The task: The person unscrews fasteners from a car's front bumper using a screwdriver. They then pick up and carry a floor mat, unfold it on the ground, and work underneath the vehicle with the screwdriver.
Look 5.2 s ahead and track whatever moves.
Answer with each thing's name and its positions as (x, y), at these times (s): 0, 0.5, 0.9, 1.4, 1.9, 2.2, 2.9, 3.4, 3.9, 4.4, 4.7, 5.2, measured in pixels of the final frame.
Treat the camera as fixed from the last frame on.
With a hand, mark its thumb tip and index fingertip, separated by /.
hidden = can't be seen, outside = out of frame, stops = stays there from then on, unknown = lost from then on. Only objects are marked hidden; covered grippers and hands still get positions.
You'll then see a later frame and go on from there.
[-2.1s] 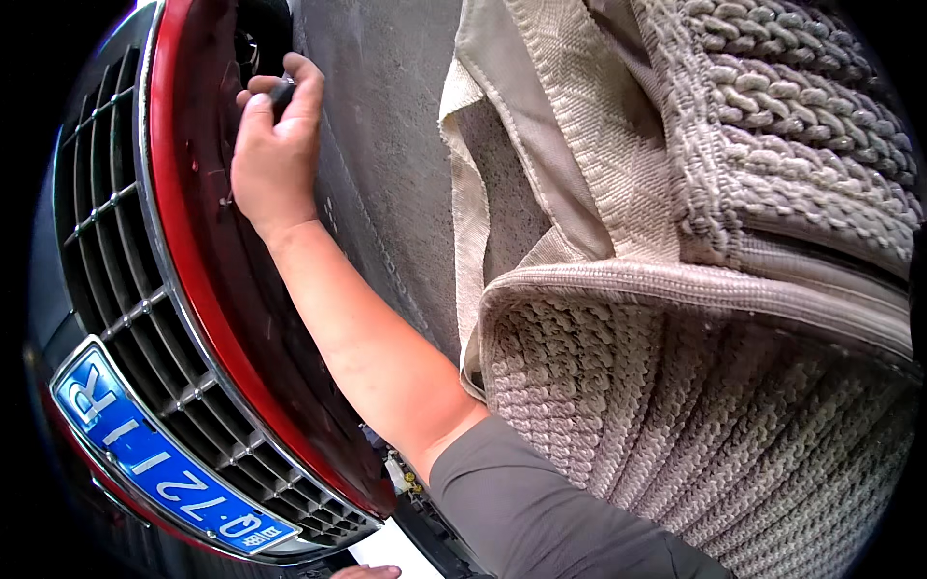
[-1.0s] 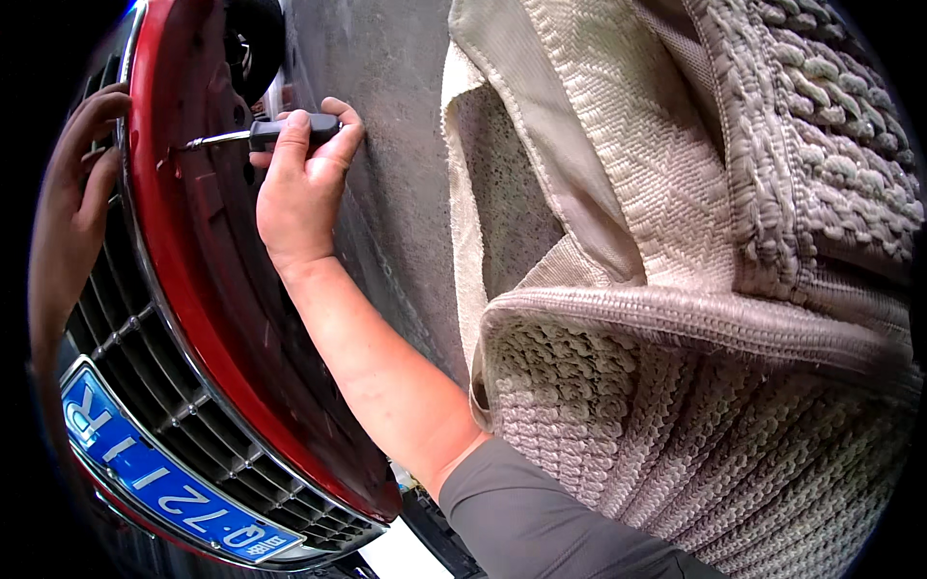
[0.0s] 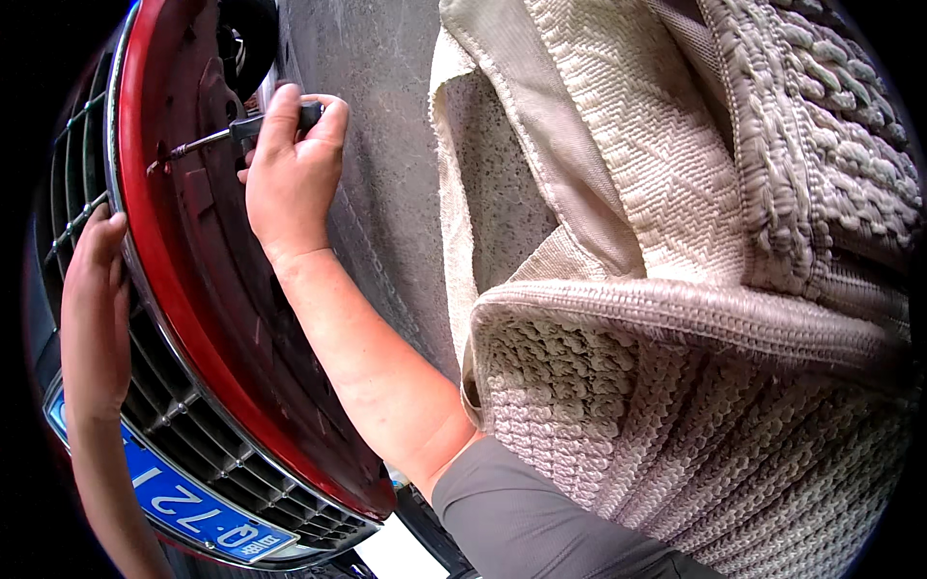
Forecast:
black-handled screwdriver: (246, 130) (248, 127) (247, 127) (256, 123) (267, 97) (272, 105) (268, 106) (237, 120) (206, 135) (300, 80) (295, 88) (195, 142)
left hand: (113, 226)/(123, 200) (135, 203)/(162, 205) (147, 214)/(149, 198) (185, 173)/(209, 110) (252, 110)/(260, 88) (278, 118)/(248, 115) (276, 119)/(261, 98) (310, 79)/(294, 86) (318, 73)/(308, 65) (306, 95)/(293, 88) (314, 92)/(313, 55) (316, 78)/(310, 64)
right hand: (289, 91)/(298, 110) (310, 83)/(308, 72) (341, 68)/(318, 66) (353, 64)/(323, 52) (322, 47)/(303, 67) (315, 62)/(297, 77) (328, 53)/(314, 41) (333, 45)/(325, 34) (323, 64)/(316, 29) (330, 52)/(322, 27) (328, 54)/(316, 30) (342, 48)/(319, 27)

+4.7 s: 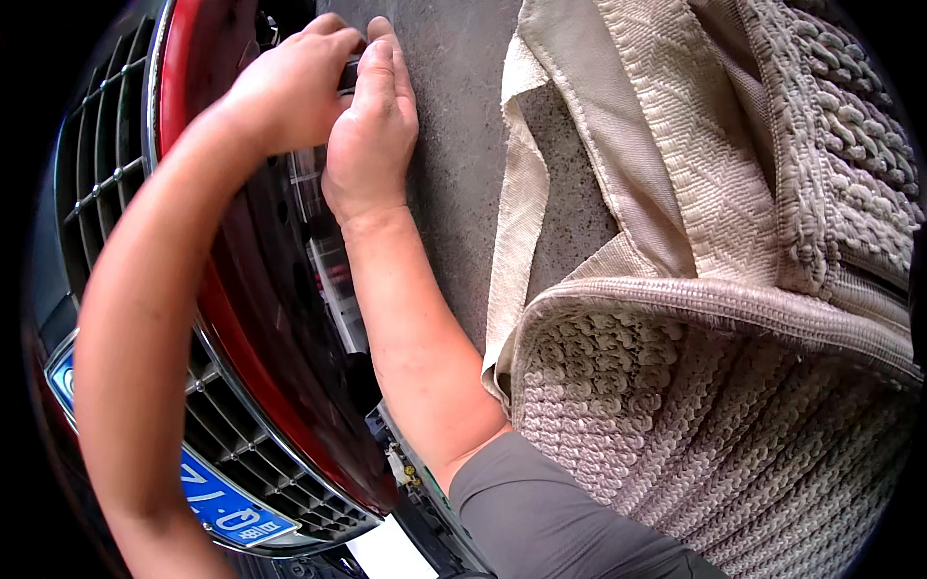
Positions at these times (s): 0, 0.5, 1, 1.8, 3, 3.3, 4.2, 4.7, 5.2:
black-handled screwdriver: (348, 75) (239, 116) (246, 116) (349, 80) (345, 92) (341, 82) (338, 72) (341, 82) (341, 97)
left hand: (365, 82)/(366, 45) (366, 68)/(361, 54) (363, 67)/(361, 56) (367, 69)/(361, 17) (333, 86)/(353, 59) (343, 98)/(362, 58) (349, 98)/(339, 80) (357, 88)/(364, 63) (331, 84)/(330, 78)
right hand: (391, 45)/(373, 21) (406, 41)/(377, 18) (394, 49)/(382, 24) (391, 51)/(374, 24) (392, 63)/(361, 64) (383, 68)/(359, 59) (386, 59)/(356, 50) (379, 61)/(364, 48) (379, 60)/(359, 55)

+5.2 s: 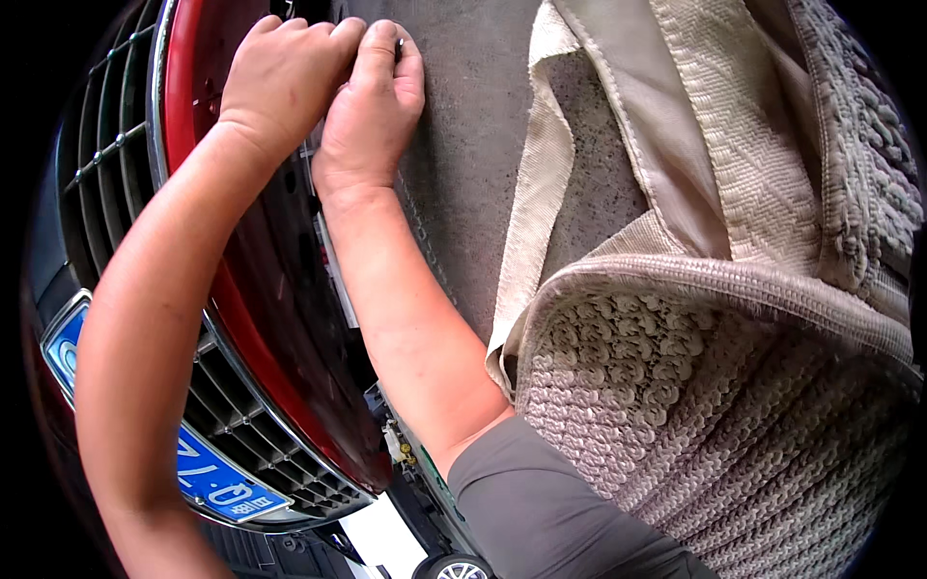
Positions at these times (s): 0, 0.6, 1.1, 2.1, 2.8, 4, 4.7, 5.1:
black-handled screwdriver: (350, 61) (339, 48) (341, 49) (336, 37) (326, 46) (312, 54) (315, 65) (309, 60)
left hand: (341, 48)/(339, 42) (340, 60)/(348, 44) (348, 56)/(355, 33) (341, 47)/(336, 34) (325, 73)/(316, 55) (208, 103)/(210, 81) (207, 98)/(214, 84) (217, 106)/(217, 87)
right hand: (393, 23)/(372, 18) (389, 28)/(395, 11) (367, 31)/(390, 21) (374, 11)/(396, 2) (363, 22)/(389, 15) (375, 27)/(395, 11) (386, 17)/(386, 16) (384, 10)/outside

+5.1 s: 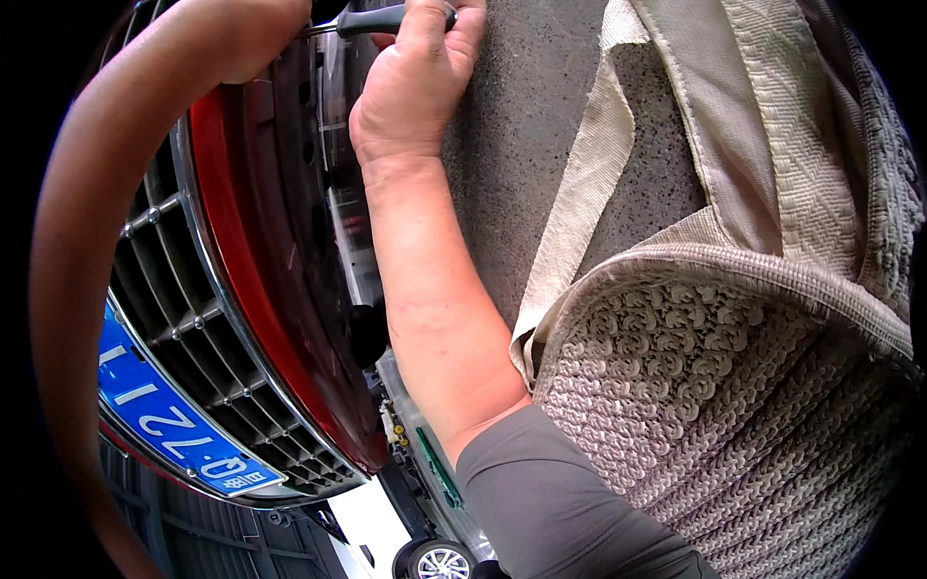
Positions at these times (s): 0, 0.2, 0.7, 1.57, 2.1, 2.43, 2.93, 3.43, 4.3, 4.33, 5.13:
black-handled screwdriver: (352, 23) (353, 19) (353, 13) (348, 22) (370, 17) (367, 30) (364, 65) (367, 77) (363, 60) (362, 60) (323, 69)
left hand: (248, 63)/(249, 45) (257, 63)/(255, 44) (249, 69)/(247, 44) (248, 67)/(251, 48) (261, 59)/(268, 46) (262, 63)/(259, 52) (329, 45)/(336, 35) (348, 56)/(353, 50) (264, 45)/(297, 17) (265, 47)/(300, 18) (378, 59)/(378, 37)
right hand: outside outside outside outside outside (395, 3)/outside (416, 55)/(430, 52) (428, 59)/(389, 70) (413, 32)/(387, 47) (410, 32)/(385, 46) (420, 41)/(381, 45)

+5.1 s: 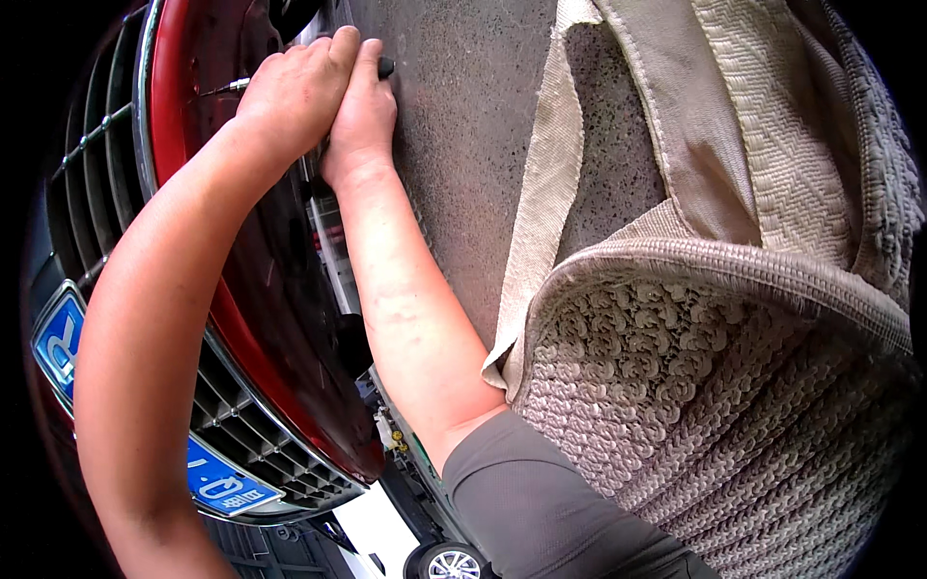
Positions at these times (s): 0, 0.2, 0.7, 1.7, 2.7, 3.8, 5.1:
left hand: (345, 64)/(344, 42) (345, 61)/(341, 48) (322, 81)/(329, 44) (321, 82)/(330, 57) (332, 83)/(328, 78) (331, 91)/(339, 63) (330, 89)/(329, 74)
right hand: (386, 42)/(348, 49) (411, 54)/(366, 41) (396, 48)/(367, 42) (383, 51)/(352, 65) (382, 52)/(357, 76) (373, 54)/(352, 73) (372, 58)/(348, 89)

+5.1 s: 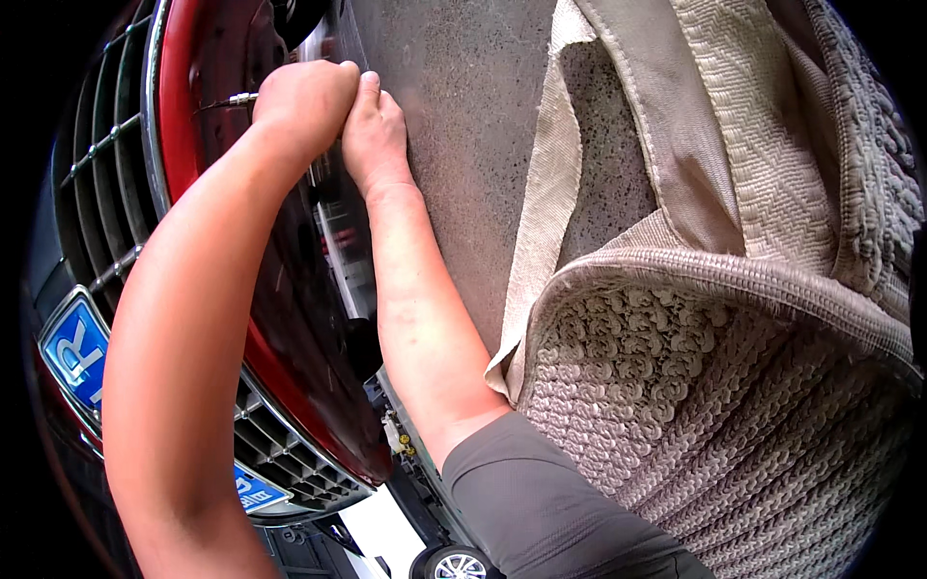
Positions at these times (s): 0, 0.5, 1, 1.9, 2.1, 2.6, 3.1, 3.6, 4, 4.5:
left hand: (333, 100)/(331, 85) (328, 113)/(357, 65) (326, 105)/(324, 103) (341, 95)/(329, 95) (344, 92)/(336, 91) (342, 99)/(347, 74) (345, 93)/(339, 86) (350, 93)/(364, 57) (366, 74)/(352, 66) (353, 89)/(367, 56)
right hand: (373, 69)/(350, 99) (372, 69)/(352, 94) (365, 73)/(349, 106) (378, 62)/(355, 90) (394, 68)/(360, 67) (394, 76)/(352, 65) (390, 71)/(348, 73) (396, 58)/(357, 59) stops

